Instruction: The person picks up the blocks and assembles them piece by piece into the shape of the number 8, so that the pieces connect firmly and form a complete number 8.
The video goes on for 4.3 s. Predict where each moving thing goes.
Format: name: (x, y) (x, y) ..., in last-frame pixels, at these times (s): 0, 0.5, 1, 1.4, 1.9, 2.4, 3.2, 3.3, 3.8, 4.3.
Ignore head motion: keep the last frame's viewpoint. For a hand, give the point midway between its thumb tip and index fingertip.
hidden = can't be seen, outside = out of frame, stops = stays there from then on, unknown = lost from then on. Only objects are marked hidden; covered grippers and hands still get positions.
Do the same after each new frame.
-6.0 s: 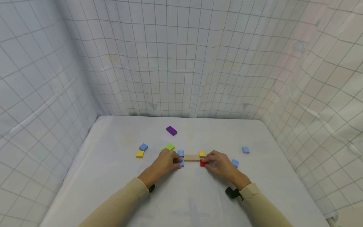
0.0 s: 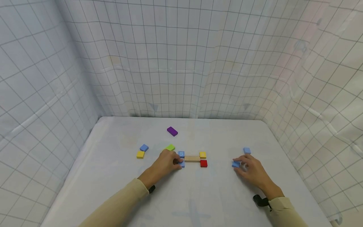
blue square block: (236, 164) (236, 164) (236, 164) (233, 165) (228, 167) (222, 169) (214, 171) (213, 171) (211, 172) (207, 172)
right hand: (228, 165) (229, 166) (229, 166) (226, 167) (222, 168) (216, 171) (208, 174) (208, 174) (205, 174) (202, 175)

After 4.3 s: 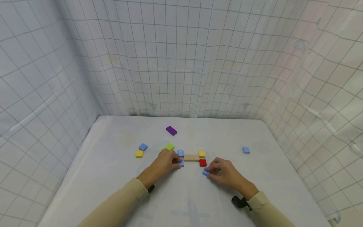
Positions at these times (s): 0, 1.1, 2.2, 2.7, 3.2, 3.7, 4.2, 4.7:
left hand: (175, 164) (175, 164) (175, 164) (176, 164) (175, 164) (175, 163) (165, 150) (161, 150)

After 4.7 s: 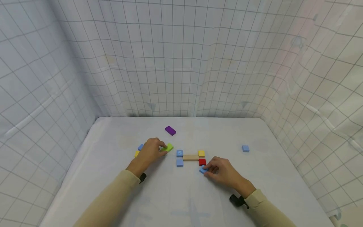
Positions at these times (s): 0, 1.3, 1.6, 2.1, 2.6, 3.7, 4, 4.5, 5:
yellow square block: (137, 153) (139, 152) (142, 155) (148, 160) (159, 164) (173, 172) (175, 172) (178, 172) (180, 170)
left hand: (160, 151) (138, 155) (140, 157) (146, 162) (156, 166) (169, 174) (169, 174) (172, 174) (173, 173)

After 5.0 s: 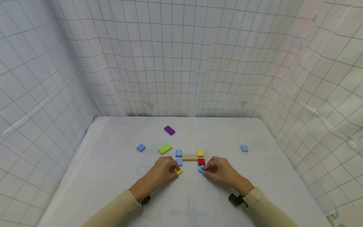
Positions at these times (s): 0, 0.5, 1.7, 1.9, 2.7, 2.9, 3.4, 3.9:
left hand: (172, 173) (173, 173) (165, 156) (163, 152) (161, 150) (161, 150) (160, 151) (159, 154)

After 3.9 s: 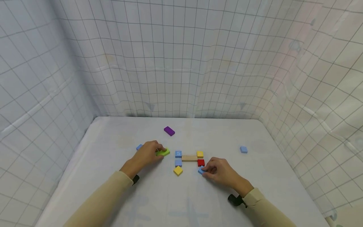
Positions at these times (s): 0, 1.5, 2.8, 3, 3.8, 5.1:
lime green rectangular block: (163, 153) (163, 172) (181, 182) (184, 182) (191, 176) (191, 173)
left hand: (159, 154) (159, 175) (177, 185) (180, 184) (187, 179) (187, 176)

